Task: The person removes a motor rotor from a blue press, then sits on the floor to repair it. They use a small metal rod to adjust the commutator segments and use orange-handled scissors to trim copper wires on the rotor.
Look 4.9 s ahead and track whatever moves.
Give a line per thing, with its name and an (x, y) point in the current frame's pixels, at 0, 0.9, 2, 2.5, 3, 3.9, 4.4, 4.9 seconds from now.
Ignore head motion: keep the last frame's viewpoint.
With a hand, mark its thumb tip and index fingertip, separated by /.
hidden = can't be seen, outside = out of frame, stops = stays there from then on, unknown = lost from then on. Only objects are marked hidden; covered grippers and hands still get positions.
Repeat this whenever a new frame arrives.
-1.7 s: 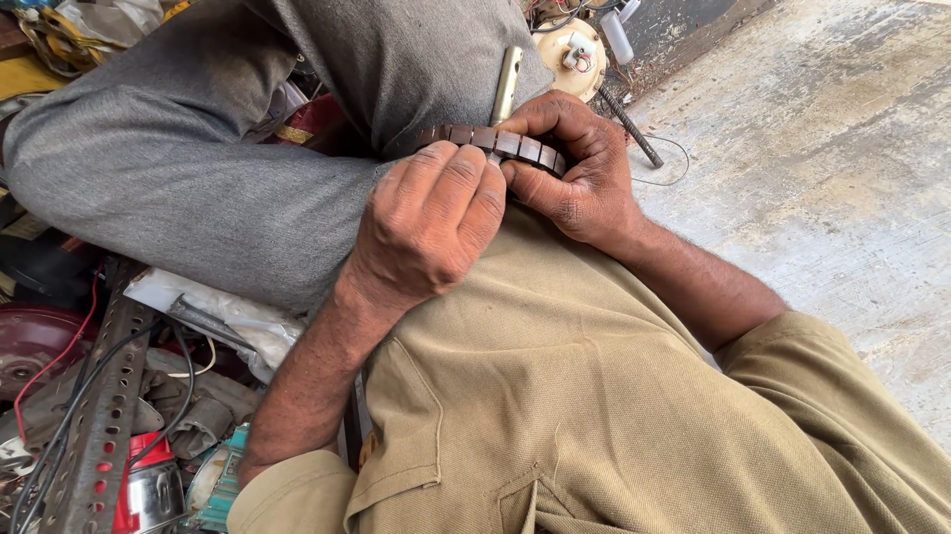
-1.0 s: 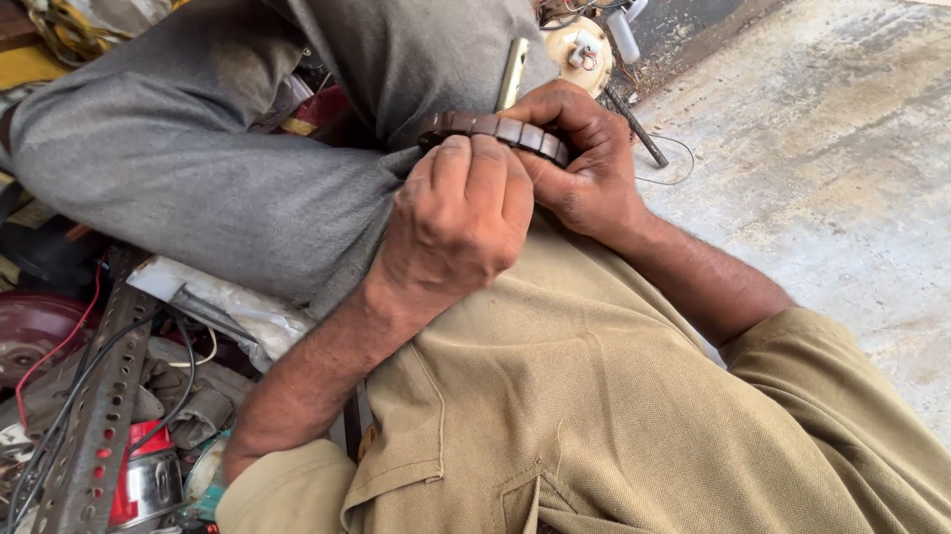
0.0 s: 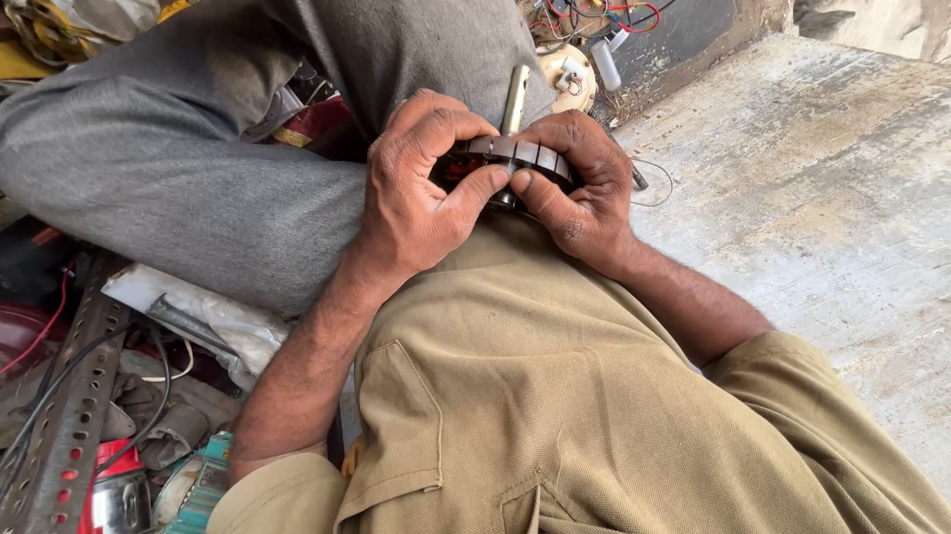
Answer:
round motor rotor with copper windings and shaft: (505, 160) (491, 154) (476, 167) stops
small translucent white insulation strip: (508, 169) hidden (351, 128) (355, 116) (350, 122) (347, 110) (345, 123) (354, 134)
left hand: (507, 172)/(489, 143) (485, 184)/(479, 159) (347, 137)/(337, 111) (354, 122)/(346, 98) (356, 122)/(355, 115) (351, 118)/(347, 108) (347, 122)/(344, 112) (354, 133)/(347, 124)
right hand: (518, 181)/(520, 149) (500, 182)/(500, 139) unknown

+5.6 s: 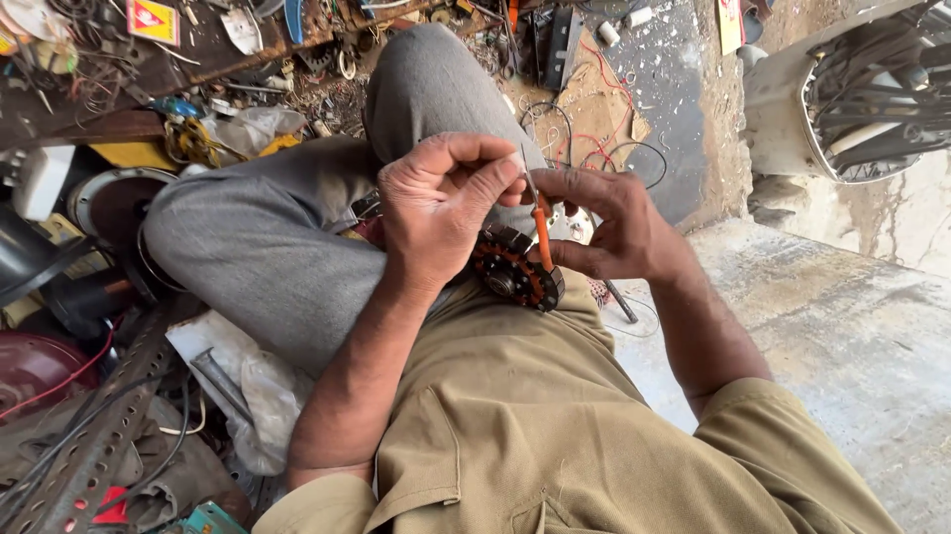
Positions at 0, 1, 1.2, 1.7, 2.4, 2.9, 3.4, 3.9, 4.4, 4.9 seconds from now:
orange-handled scissors: (539, 220) (537, 214) (537, 217) (534, 216) (534, 210) (528, 206) (516, 205) (507, 209) (538, 163) (548, 176)
small translucent white insulation strip: (519, 160) (515, 162) (516, 164) (510, 163) (511, 153) (508, 161) (480, 153) (472, 158) (421, 149) (438, 154)
left hand: (508, 164)/(506, 149) (511, 165)/(508, 152) (510, 168)/(510, 154) (508, 168)/(505, 157) (506, 158)/(504, 143) (504, 162)/(503, 152) (471, 148)/(468, 135) (468, 162)/(465, 149) (424, 162)/(422, 135) (432, 155)/(424, 142)
right hand: (537, 254)/(528, 176) (538, 243)/(526, 178) (536, 254)/(525, 180) (531, 244)/(519, 180) (534, 247)/(520, 167) (527, 248)/(514, 175) (529, 236)/(503, 175) (516, 241)/(496, 178) (527, 193)/(537, 125) (527, 213)/(545, 147)

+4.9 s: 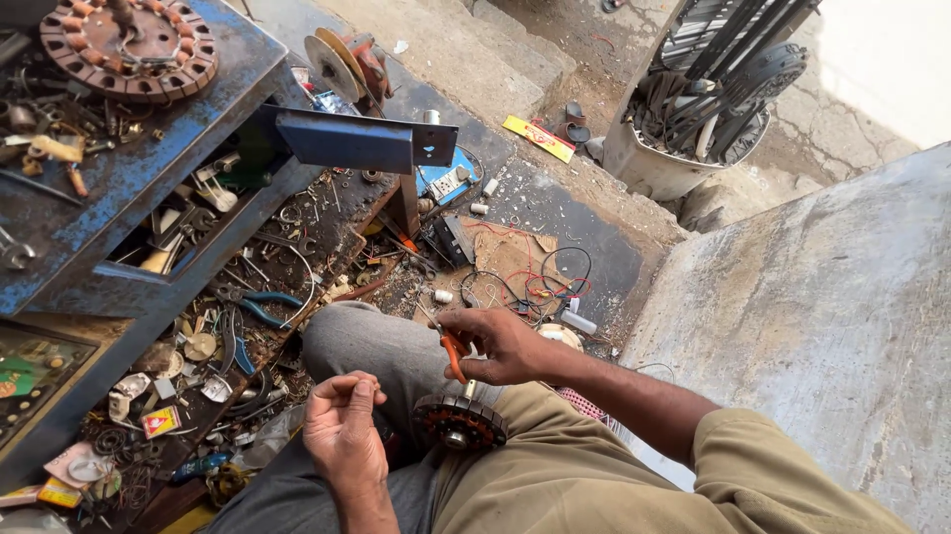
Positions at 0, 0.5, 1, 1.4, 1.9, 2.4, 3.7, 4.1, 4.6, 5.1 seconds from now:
orange-handled scissors: (447, 343) (420, 395) (416, 389) (418, 392) (413, 393) (411, 395) (383, 310) (363, 275) (337, 230) (337, 230)
small translucent white insulation strip: (369, 380) (375, 369) (384, 358) (389, 362) (387, 372) (383, 370) (347, 383) (355, 395) (366, 412) (367, 414)
left hand: (365, 383)/(354, 379) (372, 366)/(350, 368) (377, 360)/(359, 361) (380, 364)/(363, 365) (376, 376)/(358, 377) (374, 371)/(357, 373) (359, 404)/(352, 389) (367, 441)/(357, 431) (367, 422)/(355, 409) (375, 432)/(357, 424)
right hand: (450, 376)/(434, 327) (446, 420)/(401, 373) (442, 419)/(402, 371) (443, 414)/(400, 381) (437, 423)/(394, 377) (441, 418)/(396, 374) (389, 317)/(376, 291) (330, 234)/(347, 238) (380, 425)/(373, 414) (392, 432)/(381, 423)

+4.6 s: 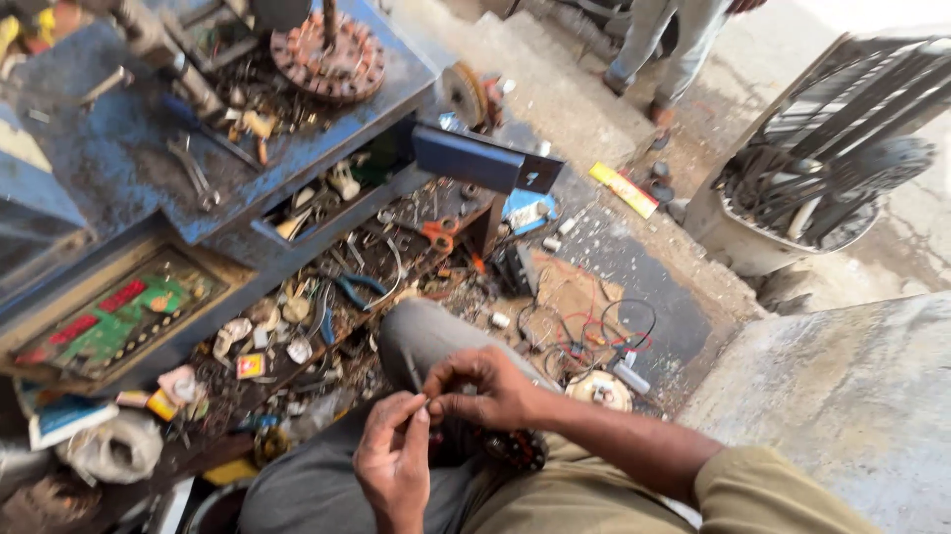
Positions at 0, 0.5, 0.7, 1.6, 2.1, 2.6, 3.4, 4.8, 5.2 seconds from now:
round motor rotor with copper windings and shaft: (508, 445) (508, 445) (508, 445) (508, 445) (500, 432) (527, 420) (520, 422) (516, 420) (531, 425)
small translucent white insulation strip: (425, 400) (424, 404) (426, 409) (420, 391) hidden hidden (516, 422) (508, 414) (499, 416)
left hand: (422, 412)/(414, 397) (426, 424)/(413, 411) (430, 428)/(420, 421) (429, 417)/(421, 407) (458, 441)/(458, 432) (491, 431)/(491, 422) (516, 434)/(513, 421) (495, 416)/(498, 411) (492, 419)/(488, 412)
right hand: (437, 414)/(433, 403) (445, 426)/(436, 415) (446, 433)/(441, 423) (454, 426)/(435, 412) (502, 434)/(494, 394) (533, 436)/(527, 407) (542, 442)/(527, 408) (529, 433)/(528, 412) (560, 432)/(540, 400)

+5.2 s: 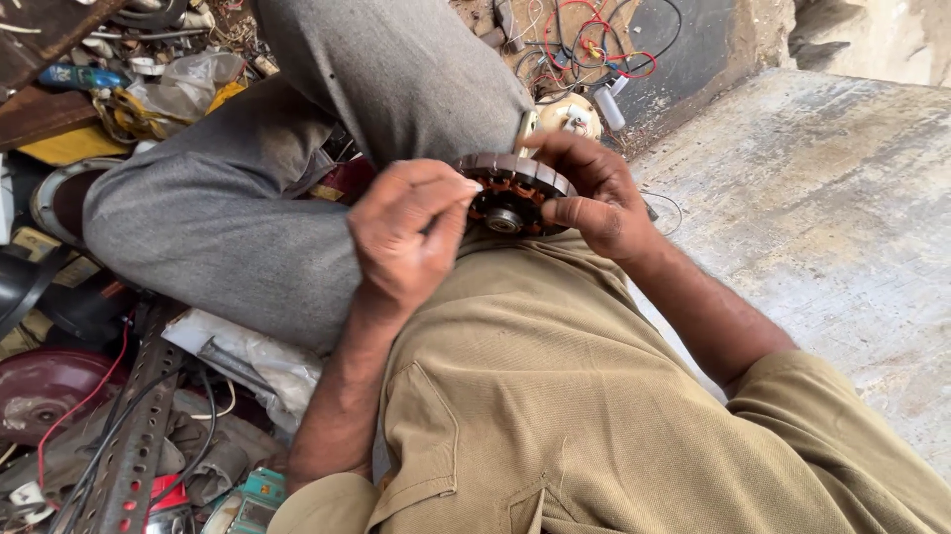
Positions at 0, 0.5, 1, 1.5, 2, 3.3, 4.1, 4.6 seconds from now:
round motor rotor with copper windings and shaft: (510, 190) (516, 184) (512, 181) (517, 180) (513, 201) (486, 169) (488, 181) (485, 169)
small translucent white insulation strip: (475, 187) (506, 192) (512, 187) hidden hidden hidden hidden hidden
left hand: (462, 186)/(460, 179) (482, 200)/(499, 190) (498, 203)/(507, 186) (516, 205)/(511, 198) (497, 209)/(494, 174) (455, 164)/(455, 128) (474, 183)/(469, 163) (454, 157)/(448, 112)
right hand: (548, 210)/(531, 159) (526, 200)/(523, 173) (520, 198)/(523, 172) (522, 196)/(521, 171) (511, 221)/(513, 187) (488, 165)/(496, 137) (492, 191)/(491, 168) (491, 183)/(494, 156)

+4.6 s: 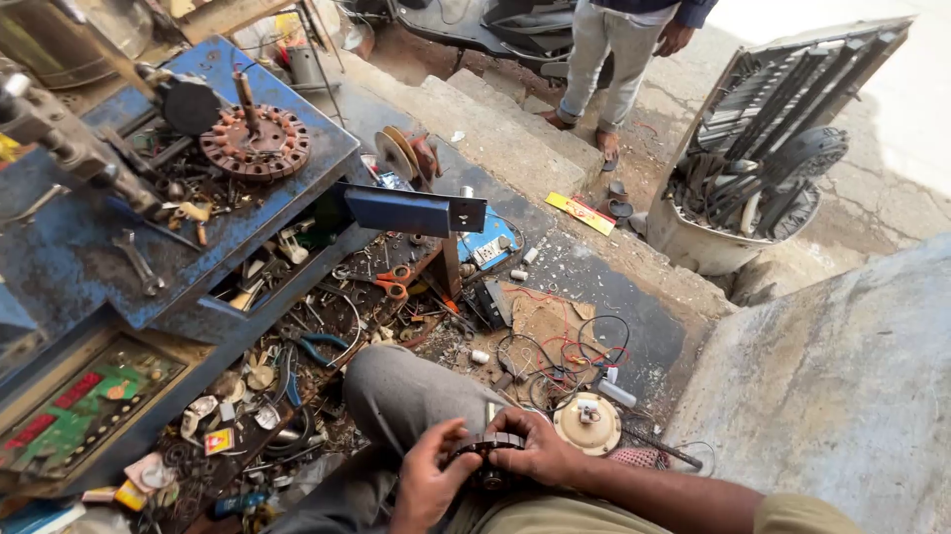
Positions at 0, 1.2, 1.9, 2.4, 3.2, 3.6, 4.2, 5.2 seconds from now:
round motor rotor with copper windings and shaft: (489, 451) (490, 432) (471, 428) (491, 439) (525, 409) stops
crumpled whitish plastic bag: outside outside outside outside outside (99, 531) (108, 525) outside
left hand: (467, 451)/(458, 424) (423, 430)/(419, 424) (422, 426)/(416, 427) (439, 432)/(428, 434) outside outside outside/(84, 531) outside
right hand: (493, 458)/(494, 441) (486, 423)/(481, 404) (467, 423)/(467, 398) (495, 438)/(495, 415) (527, 397)/(523, 379) stops

